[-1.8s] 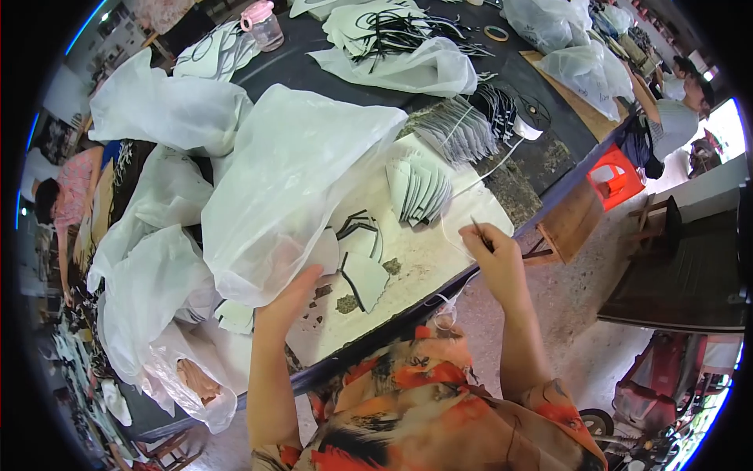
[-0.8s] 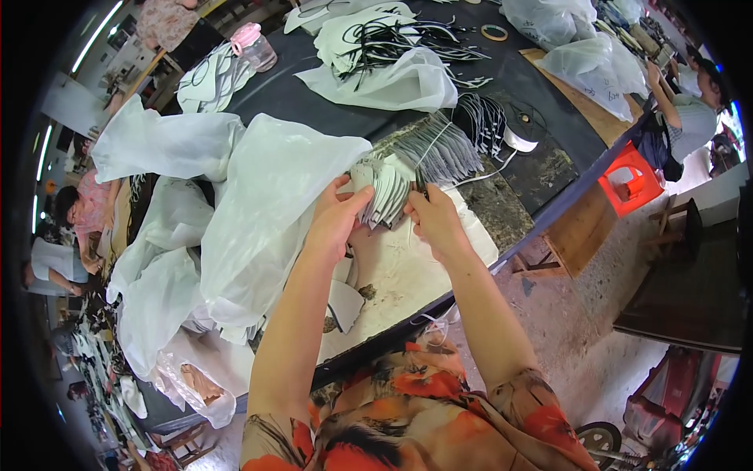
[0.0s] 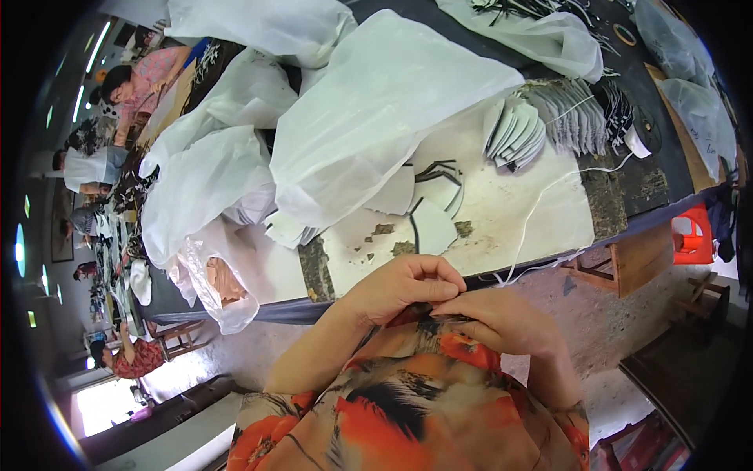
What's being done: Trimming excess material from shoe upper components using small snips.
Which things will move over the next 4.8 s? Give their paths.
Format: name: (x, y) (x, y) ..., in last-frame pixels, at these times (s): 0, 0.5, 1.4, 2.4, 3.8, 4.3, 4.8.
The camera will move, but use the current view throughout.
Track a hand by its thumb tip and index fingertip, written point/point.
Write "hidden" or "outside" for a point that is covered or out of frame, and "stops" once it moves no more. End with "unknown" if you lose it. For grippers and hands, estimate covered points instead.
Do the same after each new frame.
small metal thread snips: (508, 222) (459, 279) (440, 274) (391, 250) (402, 248) (411, 245) (418, 244)
pale shoe piece with black edging: (393, 192) (393, 192) (370, 265) (361, 275) (376, 273) (380, 272) (385, 271)
long thin white tape strip: (538, 200) (540, 217) (517, 235) (492, 196) (499, 193) stops
left hand: (453, 289)/(462, 288) (406, 240)/(407, 225) (369, 289)/(370, 273) (385, 312)/(385, 284) (399, 304)/(378, 262) (394, 296)/(380, 261) (392, 296)/(389, 261)
right hand: (453, 325)/(437, 311) (433, 286)/(435, 288) (411, 291)/(415, 294) (381, 257)/(390, 248) (400, 253)/(412, 248) (407, 250)/(424, 249) (415, 249)/(432, 247)

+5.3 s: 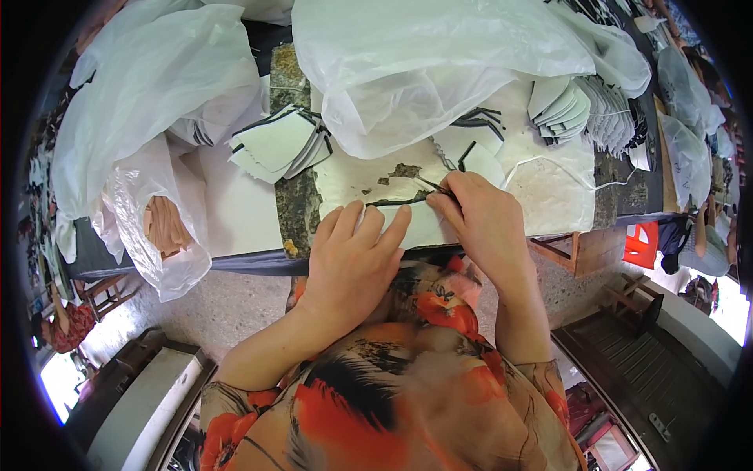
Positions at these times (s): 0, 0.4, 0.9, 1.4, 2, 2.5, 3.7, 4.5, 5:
small metal thread snips: (441, 190) (443, 188) (449, 189) (433, 202) (447, 248) (417, 238) (427, 217) (430, 267) (451, 291)
pale shoe piece with black edging: (414, 224) (416, 223) (408, 234) (409, 242) (380, 261) (378, 261) (391, 253) (271, 140) (271, 140)
long thin white tape strip: (545, 159) (547, 159) (555, 159) (552, 174) (564, 202) (556, 193) (559, 185) (562, 196) (572, 211)
left hand: (396, 252)/(409, 208) (399, 251)/(413, 205) (395, 247)/(390, 206) (409, 241)/(409, 213) (383, 262)/(389, 244) (381, 260)/(388, 239) (399, 249)/(404, 233) (308, 181)/(305, 162) (454, 184)/(476, 159)
right hand: (433, 197)/(451, 195) (437, 193)/(455, 191) (437, 206)/(446, 197) (429, 217)/(434, 209) (449, 251)/(440, 239) (423, 248)/(419, 231) (421, 237)/(423, 217) (438, 260)/(428, 249) (454, 290)/(443, 276)

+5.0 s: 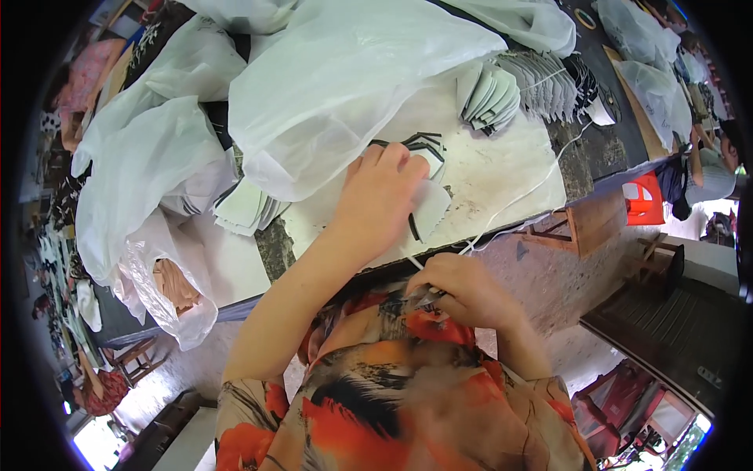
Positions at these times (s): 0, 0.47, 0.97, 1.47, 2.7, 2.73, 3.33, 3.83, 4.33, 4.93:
small metal thread snips: (427, 299) (398, 325) (413, 313) (395, 316) (404, 305) (403, 307) (356, 237) (346, 233) (343, 236) (348, 228)
pale shoe piece with black edging: (428, 208) (370, 223) (366, 212) (364, 231) (351, 245) (351, 244) (338, 255) stops
long thin white tape strip: (529, 191) (504, 191) (493, 192) (500, 190) (484, 195) (484, 198) (487, 191) stops
left hand: (408, 200)/(420, 172) (362, 213)/(379, 196) (378, 254)/(391, 228) (355, 313)/(372, 281) (358, 292)/(355, 259) (359, 293)/(355, 260) (353, 286)/(350, 259) stops
right hand: (432, 298)/(415, 286) (402, 321)/(380, 317) (408, 316)/(388, 315) (395, 321)/(376, 312) (382, 312)/(386, 312) (378, 315)/(381, 312) (346, 247)/(354, 241) (346, 241)/(354, 228) (347, 242)/(351, 233) (346, 234)/(357, 223)

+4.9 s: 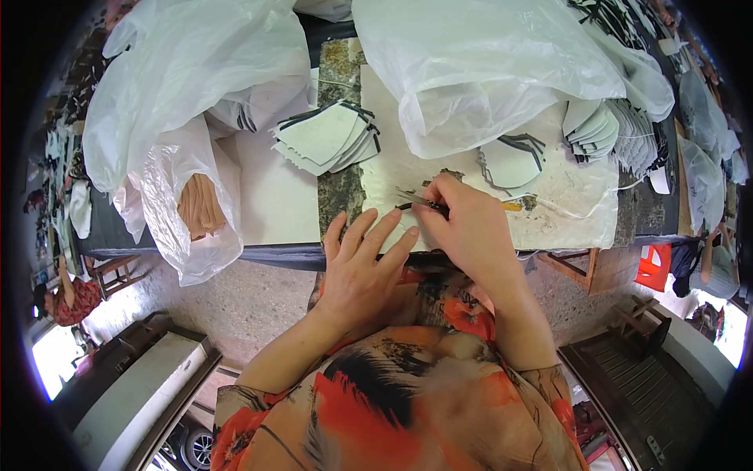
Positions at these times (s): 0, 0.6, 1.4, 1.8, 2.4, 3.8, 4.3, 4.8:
small metal thread snips: (424, 201) (428, 197) (444, 198) (458, 193) (469, 190) (460, 246) (452, 234) (478, 241)
pale shoe piece with black edging: (407, 228) (417, 228) (428, 228) (439, 227) (450, 225) (409, 263) (410, 260) (430, 261)
long thin white tape strip: (571, 213) (572, 209) (576, 203) (581, 206) (584, 216) (584, 198) (586, 194) (589, 193)
left hand: (399, 258)/(411, 233) (417, 259)/(407, 218) (419, 243)/(415, 212) (417, 243)/(427, 211) (420, 247)/(439, 209) (417, 242)/(410, 249) (413, 237)/(417, 234) (431, 235)/(434, 229)
right hand: (421, 207)/(434, 199) (432, 204)/(440, 194) (444, 203)/(457, 198) (453, 199)/(470, 199) (461, 195)/(476, 191) (465, 250)/(453, 234) (463, 247)/(450, 224) (467, 247)/(463, 218)

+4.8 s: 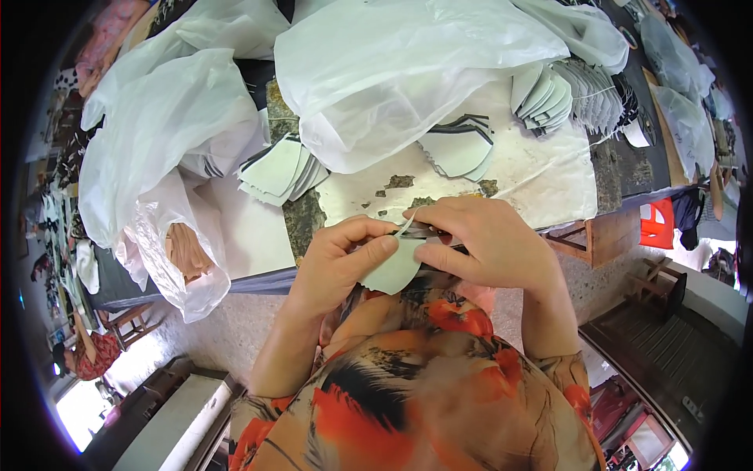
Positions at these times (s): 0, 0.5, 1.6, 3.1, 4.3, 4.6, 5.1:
small metal thread snips: (438, 239) (418, 226) (446, 252) (468, 227) (450, 273) (424, 218) (423, 213)
pale shoe piece with black edging: (394, 266) (407, 261) (274, 170) stops
pale shoe piece with black edging: (456, 152) (456, 152) (469, 154) (425, 227) (425, 230) (401, 231) (399, 230)
long thin white tape strip: (546, 165) (548, 167) (560, 182) (569, 182) (553, 200) (545, 178) (546, 182)
left hand: (393, 242)/(397, 235) (408, 240)/(414, 236) (462, 178)/(455, 138) (413, 258)/(415, 231) (409, 276)/(415, 243) stops
right hand: (425, 247)/(421, 219) (421, 244)/(425, 224) (443, 258)/(430, 241) (464, 234)/(455, 216) (421, 271)/(422, 269) (410, 222)/(417, 217) (413, 217)/(421, 214)

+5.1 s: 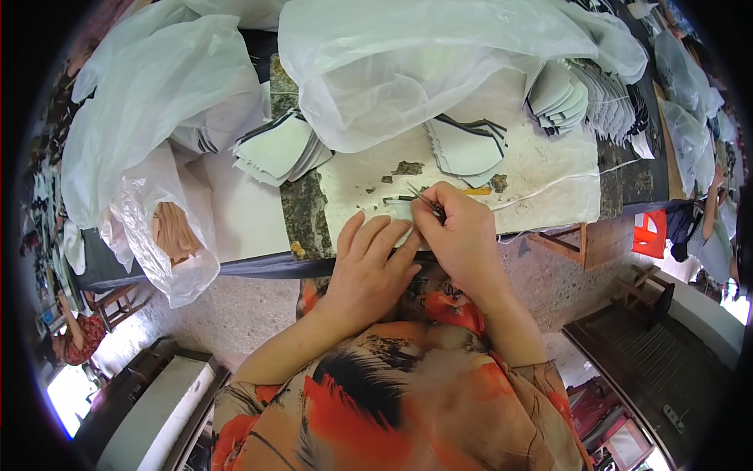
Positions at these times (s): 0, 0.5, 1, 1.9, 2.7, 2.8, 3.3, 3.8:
small metal thread snips: (427, 203) (426, 204) (428, 200) (436, 193) (450, 195) (450, 195) (472, 195) (473, 191)
pale shoe piece with black edging: (404, 219) (402, 221) (403, 221) (414, 222) (424, 225) (424, 225) (434, 224) (433, 223)
long thin white tape strip: (555, 183) (556, 183) (556, 182) (560, 180) (565, 178) (566, 178) (570, 178) (574, 177)
left hand: (410, 270)/(417, 233) (405, 268)/(416, 231) (401, 262)/(416, 229) (419, 265)/(405, 207) (417, 245)/(415, 206) (418, 244)/(418, 206) (415, 243)/(428, 209) (407, 242)/(435, 214)
right hand: (416, 206)/(425, 204) (417, 208)/(426, 207) (422, 204)/(431, 203) (432, 199)/(444, 198) (446, 204)/(459, 202) (446, 205)/(460, 203) (466, 205)/(480, 201) (466, 201)/(481, 199)

